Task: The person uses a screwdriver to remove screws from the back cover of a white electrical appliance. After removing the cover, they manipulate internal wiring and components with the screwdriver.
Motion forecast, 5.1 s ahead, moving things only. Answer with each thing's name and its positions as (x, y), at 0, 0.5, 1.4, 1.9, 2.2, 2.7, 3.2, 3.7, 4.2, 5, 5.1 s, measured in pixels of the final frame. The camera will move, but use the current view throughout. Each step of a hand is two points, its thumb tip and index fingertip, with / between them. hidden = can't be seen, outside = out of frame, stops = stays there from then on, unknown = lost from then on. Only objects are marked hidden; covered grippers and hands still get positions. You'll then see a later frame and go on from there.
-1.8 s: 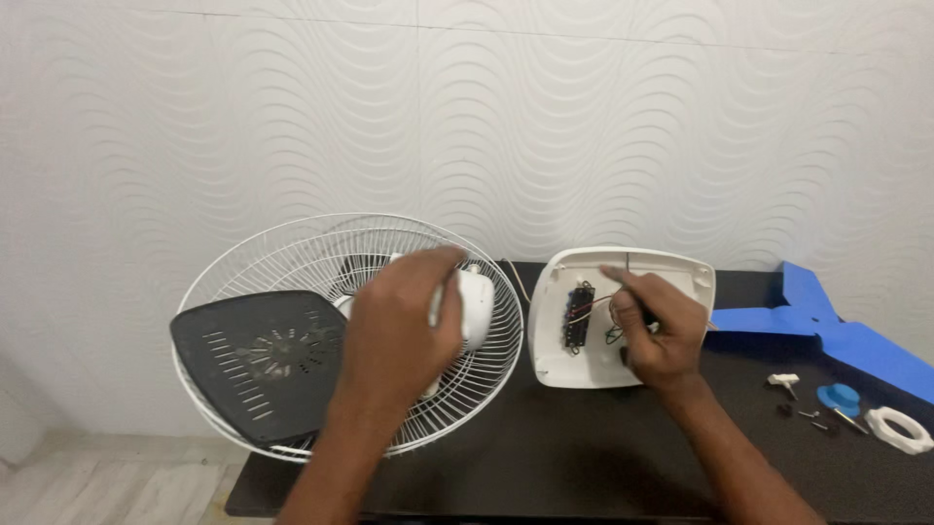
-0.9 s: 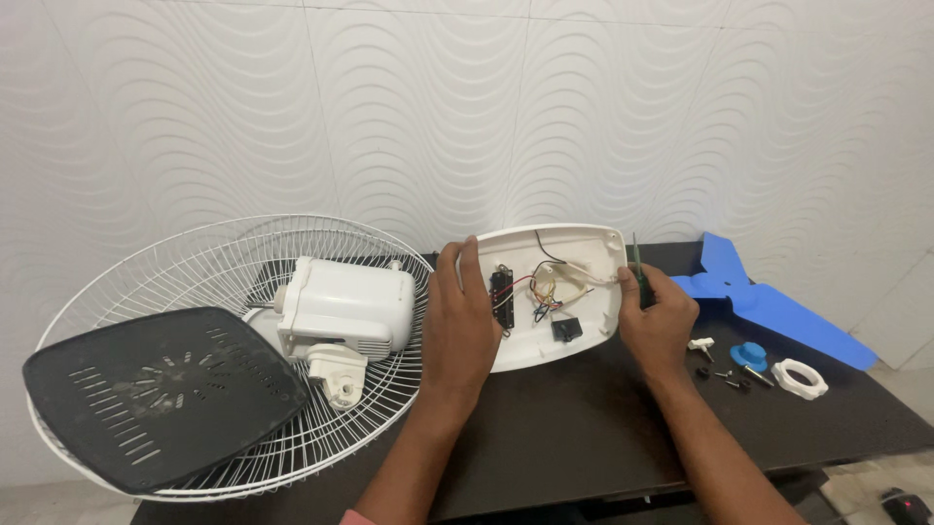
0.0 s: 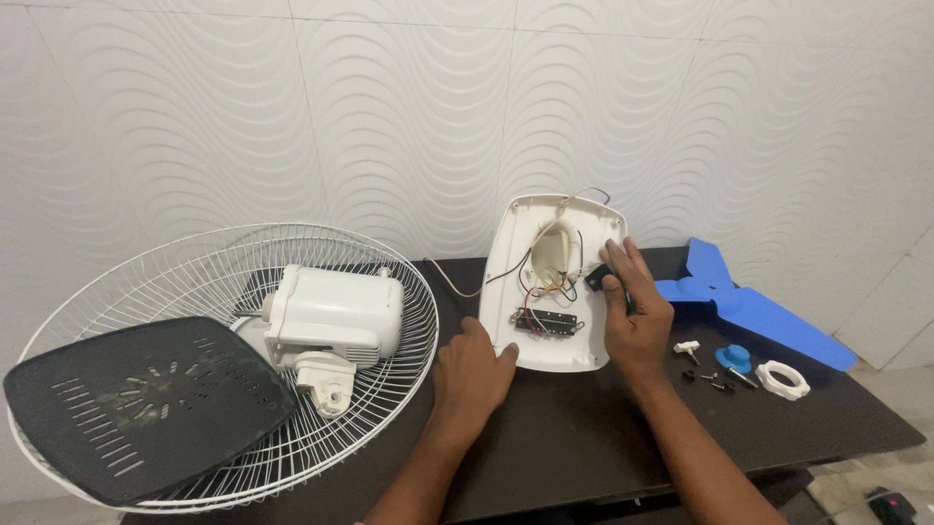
green-handled screwdriver: (619, 284) (616, 277) (561, 333) (558, 334) (554, 337) (555, 342) (551, 339) (541, 340) (551, 331) (531, 340) (530, 326)
left hand: (512, 349)/(476, 342) (524, 336)/(483, 303) (517, 336)/(496, 278) (516, 331)/(509, 312) stops
right hand: (604, 276)/(608, 244) (604, 277)/(605, 244) (545, 332)/(549, 320) (545, 330)/(549, 324) (540, 333)/(541, 329) (539, 338)/(543, 330) (532, 332)/(546, 331) (524, 336)/(546, 340) (536, 323)/(542, 335) (517, 341)/(542, 355) (527, 323)/(549, 359)

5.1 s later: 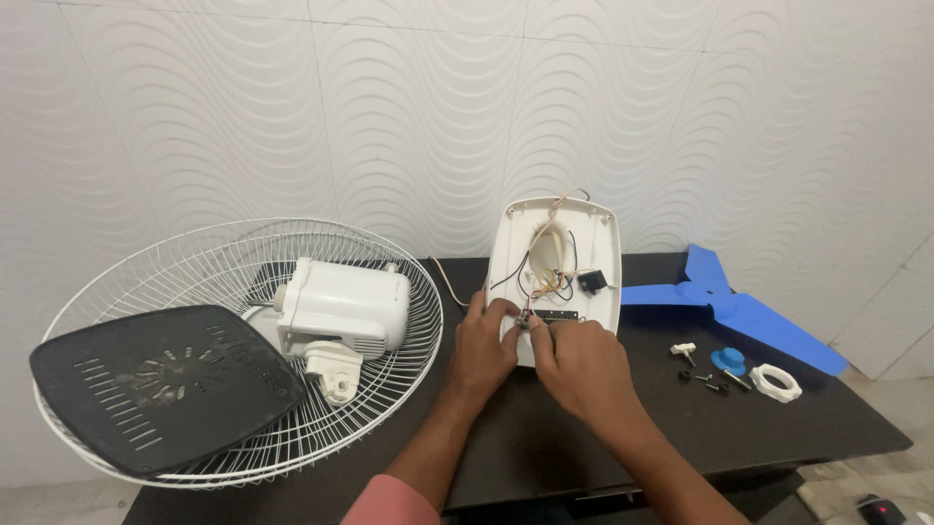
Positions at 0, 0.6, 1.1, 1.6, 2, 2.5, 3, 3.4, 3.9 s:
green-handled screwdriver: (536, 324) (539, 328) (542, 331) (559, 332) (562, 341) (552, 335) (542, 316) (551, 323) (563, 332)
right hand: (533, 321)/(553, 357) (536, 351)/(537, 342) (553, 316)/(563, 341) (544, 331)/(546, 318) (548, 335)/(550, 329) (541, 329)/(546, 326) (536, 318)/(547, 325) (537, 340)/(542, 346) (549, 335)/(541, 317)

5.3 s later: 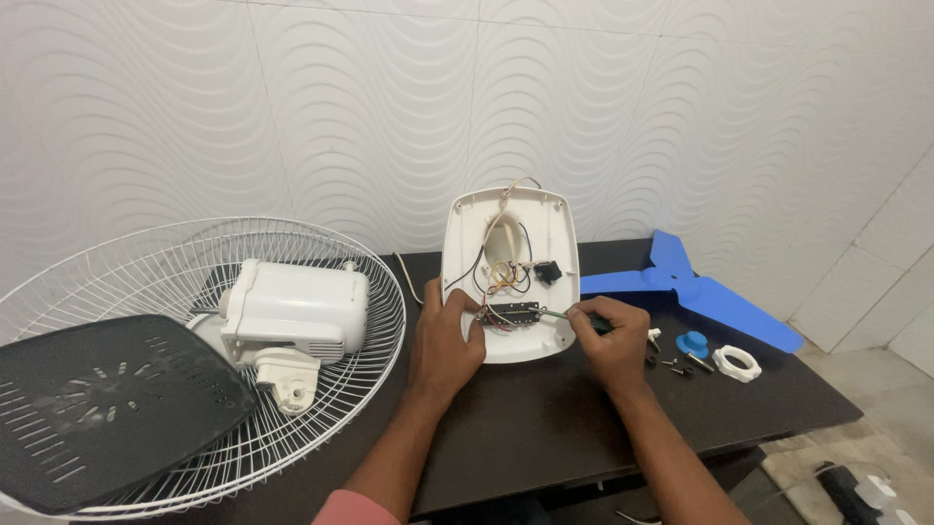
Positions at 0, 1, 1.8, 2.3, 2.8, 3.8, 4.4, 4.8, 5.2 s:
green-handled screwdriver: (581, 319) (562, 332) (558, 337) (560, 329) (559, 335) (601, 316) (605, 301) (601, 303) (584, 290)
small black capacitor with wires: (547, 271) (547, 271) (547, 271) (547, 271) (547, 271) (547, 271) (541, 278) (496, 252) (553, 318)
left hand: (474, 325)/(472, 309) (477, 323)/(474, 308) (476, 326)/(475, 312) (477, 323)/(477, 307) (483, 322)/(476, 307) (519, 312)/(504, 281) (543, 296)/(542, 269) (494, 265)/(486, 244) (466, 258)/(470, 242)
right hand: (575, 311)/(572, 307) (552, 327)/(551, 325) (551, 331)/(549, 330) (552, 323)/(555, 322) (550, 326)/(550, 326) (597, 301)/(595, 301) (604, 289)/(605, 293) (598, 290)/(596, 293) (581, 294)/(581, 277)

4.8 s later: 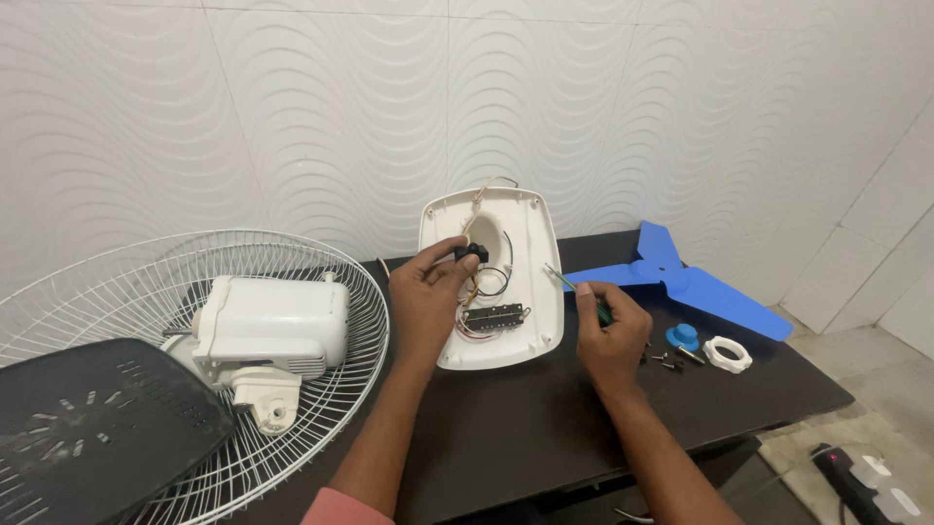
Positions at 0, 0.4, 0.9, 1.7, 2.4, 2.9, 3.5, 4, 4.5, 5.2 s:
green-handled screwdriver: (587, 298) (569, 285) (518, 332) (531, 296) (516, 338) (520, 340) (523, 322) (522, 317) (511, 327) (503, 338)
small black capacitor with wires: (471, 254) (529, 323) stops
left hand: (475, 266)/(467, 244) (445, 259)/(448, 243) (468, 313)/(451, 311) (492, 330)/(483, 306) (452, 289)/(472, 314) (457, 290)/(468, 314) (460, 292)/(471, 311) (463, 332)/(472, 313) (472, 324)/(471, 312) (473, 327)/(474, 313)
right hand: (583, 285)/(582, 288) (566, 290)/(565, 273) (493, 348)/(516, 314) (531, 283)/(521, 289) (503, 333)/(507, 325) (505, 334)/(509, 328) (501, 307)/(506, 310) (496, 305)/(518, 349) (492, 316)/(510, 337) (496, 349)/(496, 334)

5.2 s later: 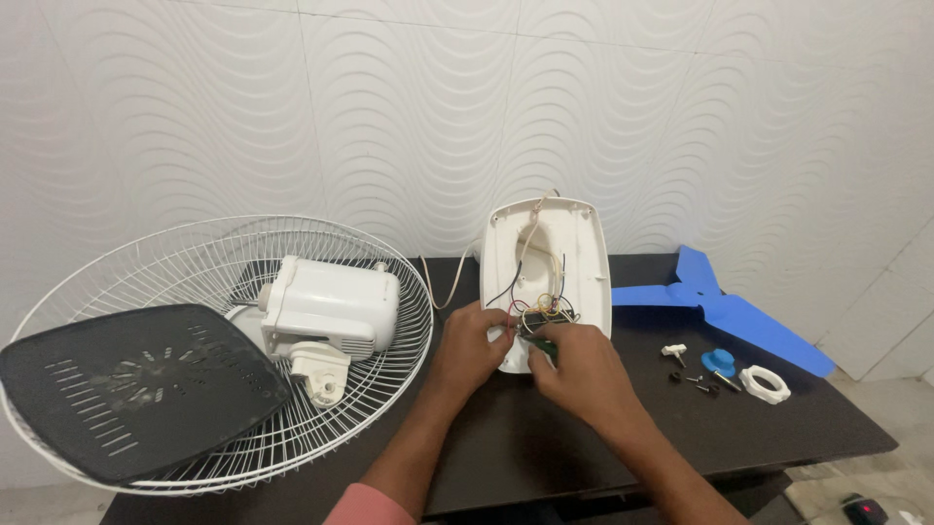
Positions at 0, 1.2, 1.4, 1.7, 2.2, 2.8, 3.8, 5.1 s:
green-handled screwdriver: (541, 343) (564, 337) (564, 335) (563, 334) (559, 339) (557, 337) (533, 338) (545, 343)
right hand: (535, 352)/(535, 338) (548, 326)/(549, 328) (549, 328)/(551, 329) (548, 328)/(548, 331) (542, 329)/(546, 328) (540, 331)/(544, 338) (536, 364)/(533, 344) (534, 340)/(540, 347)

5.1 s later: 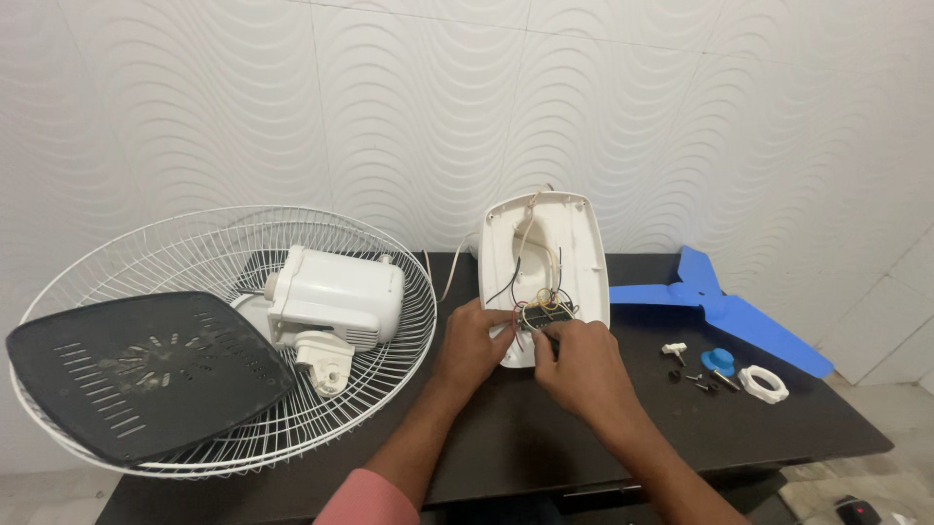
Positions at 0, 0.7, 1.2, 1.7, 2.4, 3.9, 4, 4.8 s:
green-handled screwdriver: (549, 340) (545, 325) (541, 332) (553, 342) (549, 342) (598, 346) (584, 347) (557, 335)
right hand: (538, 336)/(544, 344) (551, 333)/(547, 317) (557, 357)/(537, 325) (540, 343)/(540, 329) (540, 342)/(543, 334) (576, 352)/(577, 344) (573, 357)/(578, 345) (561, 347)/(572, 339)

